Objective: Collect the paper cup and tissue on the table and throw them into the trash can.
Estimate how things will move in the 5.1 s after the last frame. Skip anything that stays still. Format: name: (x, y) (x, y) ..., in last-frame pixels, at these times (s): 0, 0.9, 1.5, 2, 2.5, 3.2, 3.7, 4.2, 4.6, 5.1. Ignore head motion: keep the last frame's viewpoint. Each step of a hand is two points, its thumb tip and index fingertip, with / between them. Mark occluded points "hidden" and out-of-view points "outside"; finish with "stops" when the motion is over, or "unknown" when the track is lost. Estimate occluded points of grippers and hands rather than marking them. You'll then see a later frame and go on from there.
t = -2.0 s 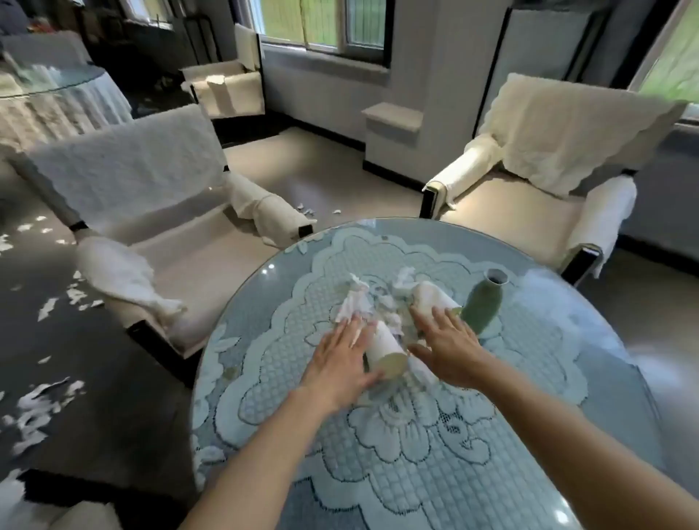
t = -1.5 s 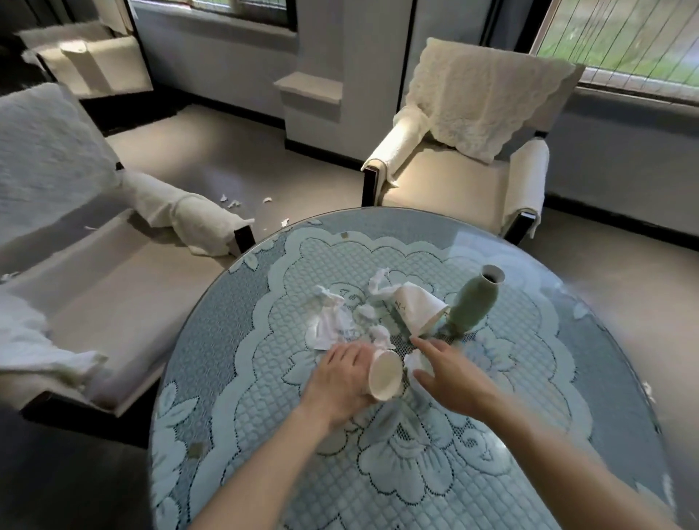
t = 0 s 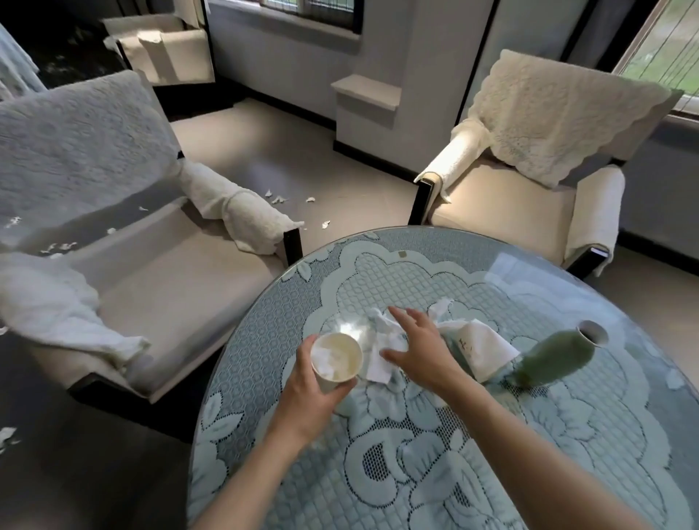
white paper cup: (335, 361) (375, 343) (390, 346) (387, 342) (410, 346) (395, 360) (341, 359) (209, 303) (97, 219) outside
white paper cup with logo: (485, 350) (485, 350) (485, 350) (485, 350) (485, 350) (464, 361) (414, 329) (313, 289) (182, 218) outside
crumpled white tissue: (441, 314) (441, 314) (441, 314) (424, 322) (423, 318) (391, 358) (339, 357) (211, 289) (106, 214) outside
left hand: (360, 379)/(319, 332) (401, 362)/(363, 311) (408, 365)/(379, 313) (403, 359)/(376, 311) (431, 355)/(404, 298) (411, 379)/(378, 320) (368, 377)/(314, 321) (242, 313)/(187, 268) (126, 234)/(92, 195) outside
right hand: (379, 349)/(387, 304) (386, 341)/(378, 346) (442, 329)/(450, 289) (419, 339)/(411, 338) (411, 322)/(405, 334) (459, 372)/(464, 322) (396, 328)/(409, 290) (291, 285)/(314, 251) (162, 214)/(200, 189) outside

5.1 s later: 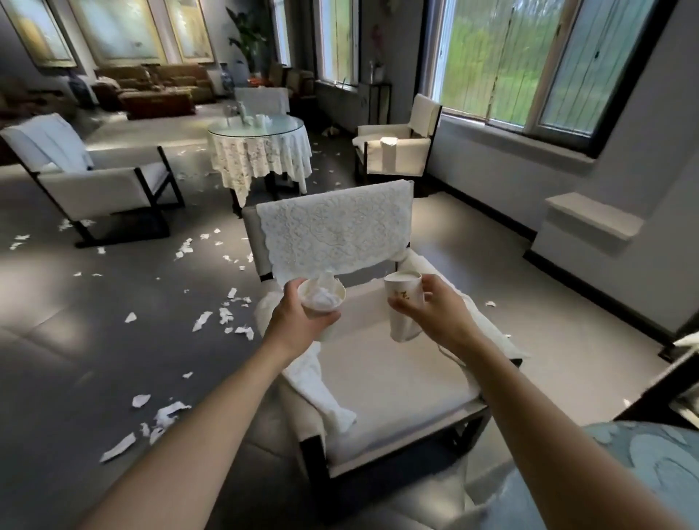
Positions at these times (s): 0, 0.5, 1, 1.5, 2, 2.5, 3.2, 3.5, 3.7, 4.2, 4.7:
white paper cup: (321, 299) (176, 216) (169, 168) (223, 127) (271, 109) (311, 100) (330, 92) (331, 88) (328, 85) (321, 82) (318, 79)
white paper cup with logo: (404, 304) (222, 197) (195, 154) (240, 118) (285, 104) (325, 96) (342, 83) (341, 83) (338, 81) (330, 80) (326, 78)
crumpled white tissue: (321, 294) (175, 207) (168, 164) (223, 120) (272, 103) (312, 95) (331, 88) (331, 85) (328, 82) (321, 78) (318, 77)
left hand: (341, 314)/(308, 282) (189, 218)/(165, 199) (178, 172)/(162, 160) (228, 126)/(220, 117) (275, 108)/(271, 102) (315, 98)/(311, 94) (333, 90)/(328, 87) (334, 87)/(329, 84) (331, 83)/(326, 81) (324, 80)/(319, 78) (320, 78)/(316, 76)
right hand: (391, 297)/(406, 289) (216, 197)/(232, 189) (191, 154)/(205, 148) (238, 118)/(249, 117) (283, 104)/(294, 103) (324, 96)/(332, 95) (340, 83)/(345, 83) (339, 82)/(344, 81) (336, 80)/(341, 80) (328, 79)/(332, 79) (324, 76)/(328, 76)

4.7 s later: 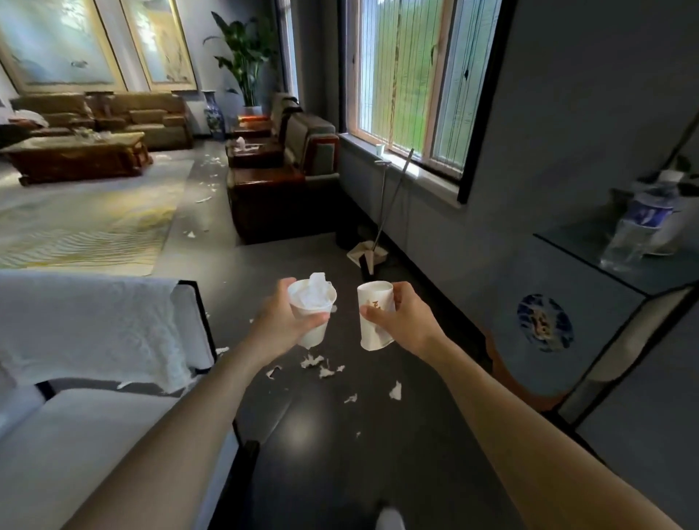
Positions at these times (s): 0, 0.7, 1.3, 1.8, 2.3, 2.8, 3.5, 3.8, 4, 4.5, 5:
white paper cup: (311, 313) (348, 180) (345, 145) (342, 154) (340, 188) (341, 196) hidden hidden hidden hidden hidden
white paper cup with logo: (376, 314) (375, 176) (372, 139) (355, 155) (351, 189) (345, 197) hidden hidden hidden hidden hidden
crumpled white tissue: (312, 293) (348, 171) (345, 139) (341, 151) (340, 188) (342, 194) hidden hidden hidden hidden hidden
left hand: (327, 312)/(297, 279) (356, 175)/(339, 166) (351, 141)/(340, 138) (346, 153)/(337, 150) (343, 190)/(338, 188) (342, 195)/(337, 193) (319, 133)/(309, 129) (286, 124)/(270, 120) (272, 132)/(254, 128) (293, 178)/(280, 179) (287, 286)/(289, 309)
right hand: (361, 303)/(387, 281) (369, 171)/(378, 165) (367, 136)/(374, 134) (352, 152)/(356, 152) (348, 187)/(353, 188) (346, 194)/(352, 195) (321, 126)/(322, 125) (290, 120)/(284, 119) (276, 125)/(263, 125) (294, 176)/(270, 182) (258, 277)/(215, 301)

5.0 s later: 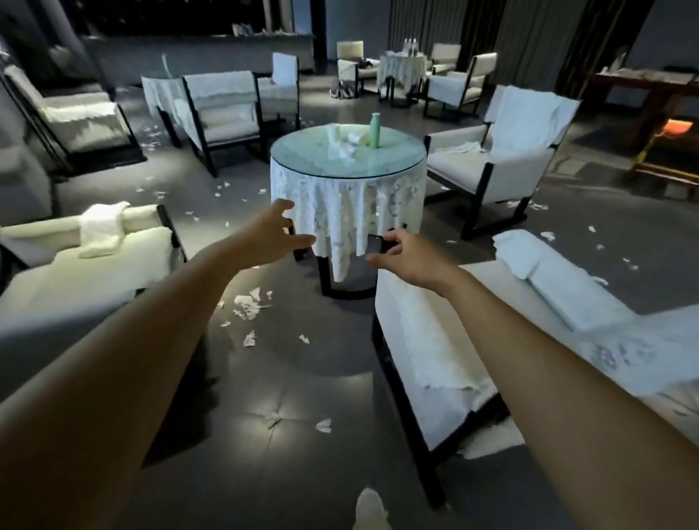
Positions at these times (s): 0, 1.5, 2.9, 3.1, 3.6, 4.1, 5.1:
white paper cup with cream inside: (333, 134) (333, 134) (328, 132) (330, 131) (329, 126) (318, 134) (316, 132)
crumpled white tissue wad: hidden (334, 125) (339, 128) (334, 110) (331, 123) (318, 133) (316, 130)
long white tissue: (344, 151) (344, 151) (344, 151) (344, 151) (344, 151) (330, 150) (357, 134)
left hand: (315, 236)/(294, 204) (331, 115)/(325, 107) (328, 135)/(327, 124) (332, 134)/(330, 123) (332, 126)/(333, 122) (321, 135)/(321, 132) (347, 128)/(351, 120)
right hand: (363, 254)/(383, 234) (337, 123)/(345, 123) (345, 125)/(344, 126) (342, 108)/(341, 108) (336, 117)/(336, 120) (328, 143)/(340, 145) (359, 128)/(359, 131)

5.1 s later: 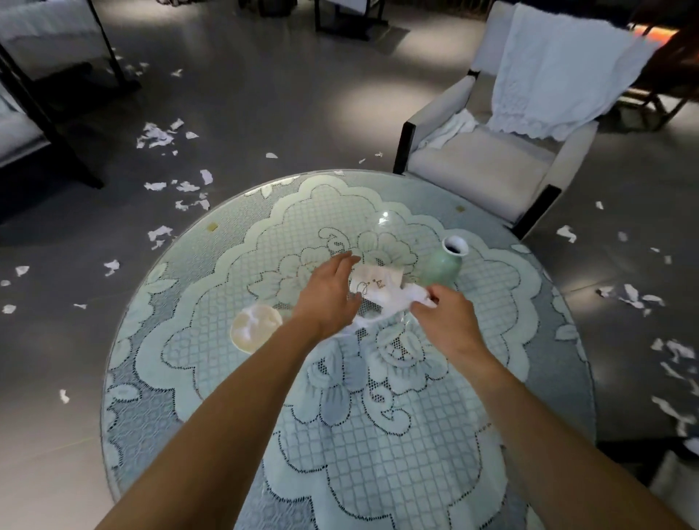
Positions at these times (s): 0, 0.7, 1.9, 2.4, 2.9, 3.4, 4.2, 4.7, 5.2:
paper cup with red and gold print: (375, 280) (380, 286) (334, 284) (337, 288) (341, 293) (335, 296) (334, 309) (330, 301) (330, 301)
long white tissue: (395, 301) (410, 281) (336, 278) (335, 288) (341, 286) (334, 290) (335, 305) (332, 296) (332, 296)
left hand: (360, 289)/(356, 251) (387, 310)/(371, 241) (354, 303)/(306, 235) (360, 315)/(310, 240) (364, 318)/(313, 244) (354, 322)/(305, 245) (352, 330)/(313, 270) (334, 293)/(294, 236) (298, 305)/(255, 249)
right hand: (414, 303)/(416, 311) (424, 286)/(429, 296) (380, 257)/(367, 280) (355, 245)/(332, 270) (401, 234)/(371, 259) (358, 248)/(328, 296) (389, 277)/(380, 297) (362, 274)/(367, 262) (362, 271)/(359, 274)

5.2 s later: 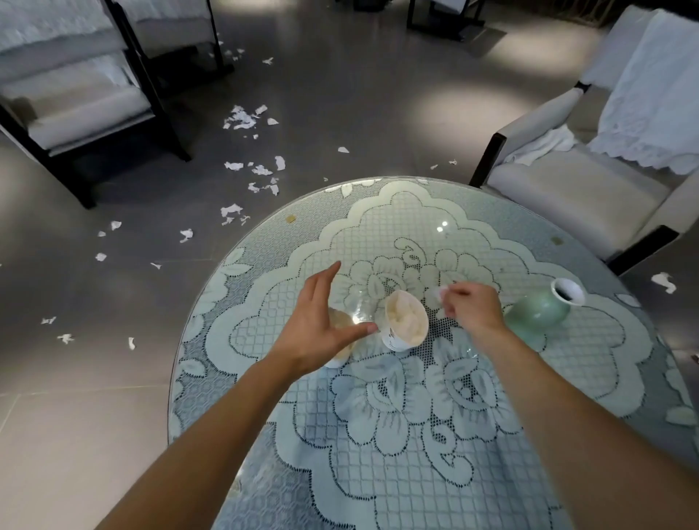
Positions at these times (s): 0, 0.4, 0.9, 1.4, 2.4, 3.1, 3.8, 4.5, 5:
white paper cup with cream inside: (339, 337) (341, 334) (346, 314) outside hidden hidden hidden hidden hidden
paper cup with red and gold print: (404, 321) (404, 321) (413, 307) outside hidden hidden hidden hidden hidden
long white tissue: (405, 316) (405, 316) (422, 295) outside hidden hidden hidden hidden hidden
left hand: (378, 324)/(340, 255) (374, 358)/(334, 277) (366, 338)/(337, 265) outside/(698, 214) unknown
right hand: (442, 295)/(438, 297) (414, 299)/(411, 297) (398, 313)/(422, 271) outside unknown

